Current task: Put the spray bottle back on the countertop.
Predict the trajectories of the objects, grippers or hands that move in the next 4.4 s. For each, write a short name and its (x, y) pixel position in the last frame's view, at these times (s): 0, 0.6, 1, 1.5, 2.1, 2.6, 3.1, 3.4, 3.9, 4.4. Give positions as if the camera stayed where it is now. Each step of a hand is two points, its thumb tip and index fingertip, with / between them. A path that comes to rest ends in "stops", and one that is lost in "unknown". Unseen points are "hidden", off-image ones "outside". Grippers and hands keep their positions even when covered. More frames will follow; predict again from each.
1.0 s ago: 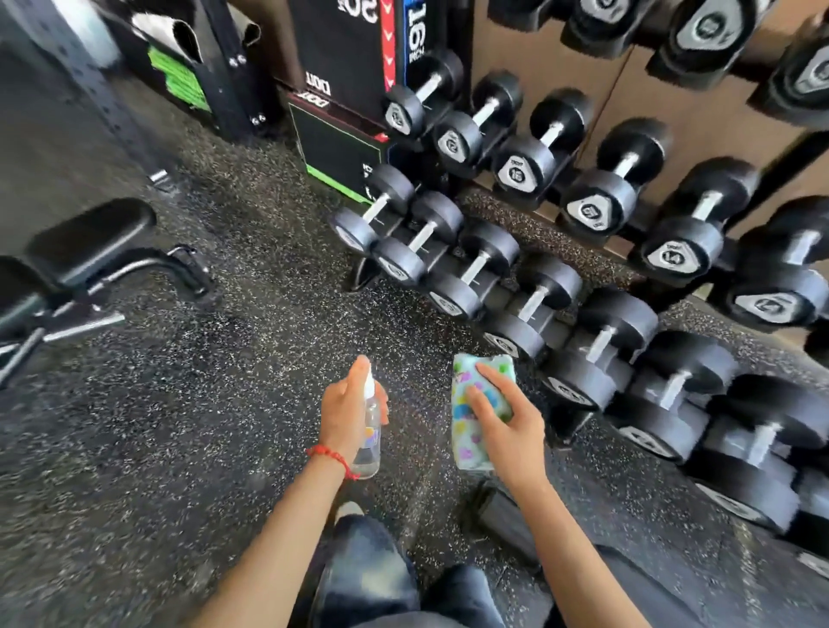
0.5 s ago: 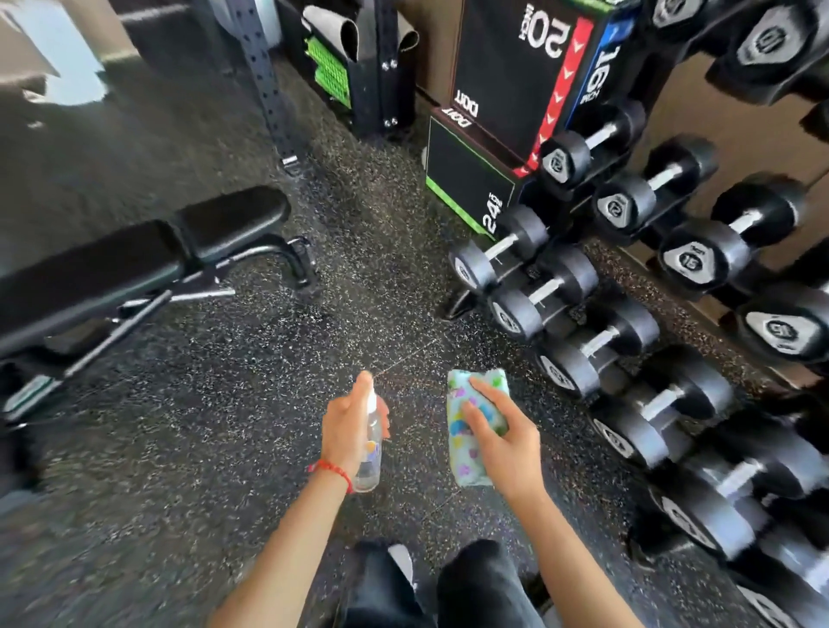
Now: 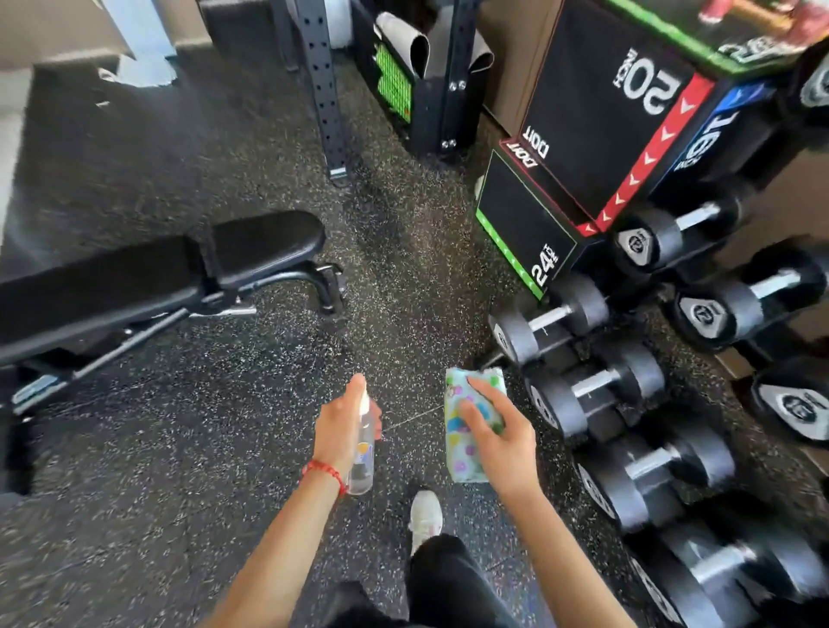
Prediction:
small clear spray bottle: (363, 449) (365, 251) (352, 173) (393, 97) (433, 44) (485, 15) outside outside outside outside
folded polka-dot cloth: (473, 425) (437, 234) (417, 158) (448, 88) (474, 41) (517, 24) (585, 7) outside (648, 4) (643, 17)
left hand: (359, 369)/(378, 419) (362, 201)/(376, 237) (352, 138)/(362, 160) (391, 67)/(402, 86) (442, 20)/(444, 39) outside/(497, 16) outside outside outside outside
right hand: (463, 401)/(467, 382) (431, 221)/(432, 209) (412, 150)/(415, 135) (444, 79)/(445, 72) (474, 34)/(477, 27) (522, 20)/(528, 12) (590, 2)/outside outside outside (649, 5)/(662, 8)

